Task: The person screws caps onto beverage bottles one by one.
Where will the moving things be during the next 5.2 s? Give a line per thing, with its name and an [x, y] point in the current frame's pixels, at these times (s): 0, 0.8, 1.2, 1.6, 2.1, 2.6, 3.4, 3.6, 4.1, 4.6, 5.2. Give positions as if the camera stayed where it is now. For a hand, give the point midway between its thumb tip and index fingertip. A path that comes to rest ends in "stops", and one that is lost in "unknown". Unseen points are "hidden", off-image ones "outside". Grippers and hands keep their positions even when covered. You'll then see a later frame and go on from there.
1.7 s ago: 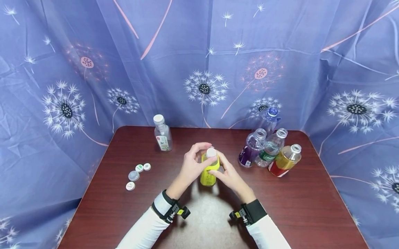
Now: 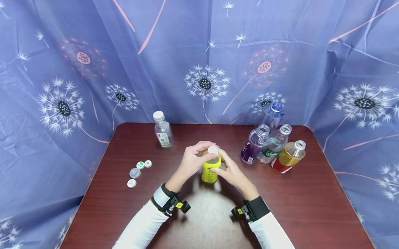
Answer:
yellow-labeled bottle: [211, 167] [210, 167] [210, 167] [210, 165] [196, 150] [182, 136] [178, 133] stops
white cap of the yellow bottle: [213, 150] [213, 151] [212, 151] [211, 149] [195, 132] [180, 118] [175, 115] stops
left hand: [218, 150] [213, 155] [209, 159] [205, 161] [191, 167] [186, 169] [186, 169] [187, 169] [187, 170] [194, 170] [202, 170]
right hand: [214, 158] [214, 160] [213, 165] [212, 165] [199, 150] [186, 139] [181, 137] [181, 137] [186, 137] [206, 152] [223, 165]

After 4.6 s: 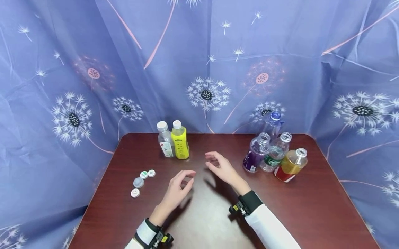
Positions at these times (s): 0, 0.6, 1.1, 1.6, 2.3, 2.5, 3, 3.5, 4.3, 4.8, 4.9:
bottle with red and gold label: [291, 165] [291, 165] [291, 165] [291, 165] [290, 165] [290, 166] [290, 171] [282, 180] [248, 177] [218, 175] [216, 176]
left hand: [196, 177] [204, 177] [203, 177] [203, 178] [205, 178] [205, 178] [205, 179] [205, 179] [204, 180] stops
right hand: [208, 159] [224, 172] [226, 174] [275, 162] [301, 159] [299, 160] [298, 167] [291, 175] [251, 172] [220, 170] [218, 170]

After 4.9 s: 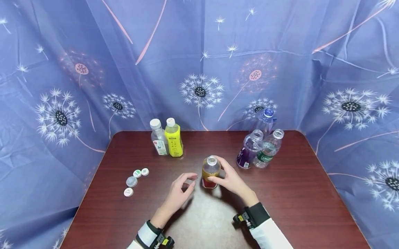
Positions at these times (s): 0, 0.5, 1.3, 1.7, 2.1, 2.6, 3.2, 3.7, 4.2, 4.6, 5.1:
small white cap with printed logo: [145, 172] [145, 172] [145, 172] [145, 172] [146, 172] [159, 165] [201, 156] [210, 160] stops
left hand: [198, 180] [196, 179] [145, 177] [134, 179] [150, 172] [162, 165] [204, 156] [214, 160] stops

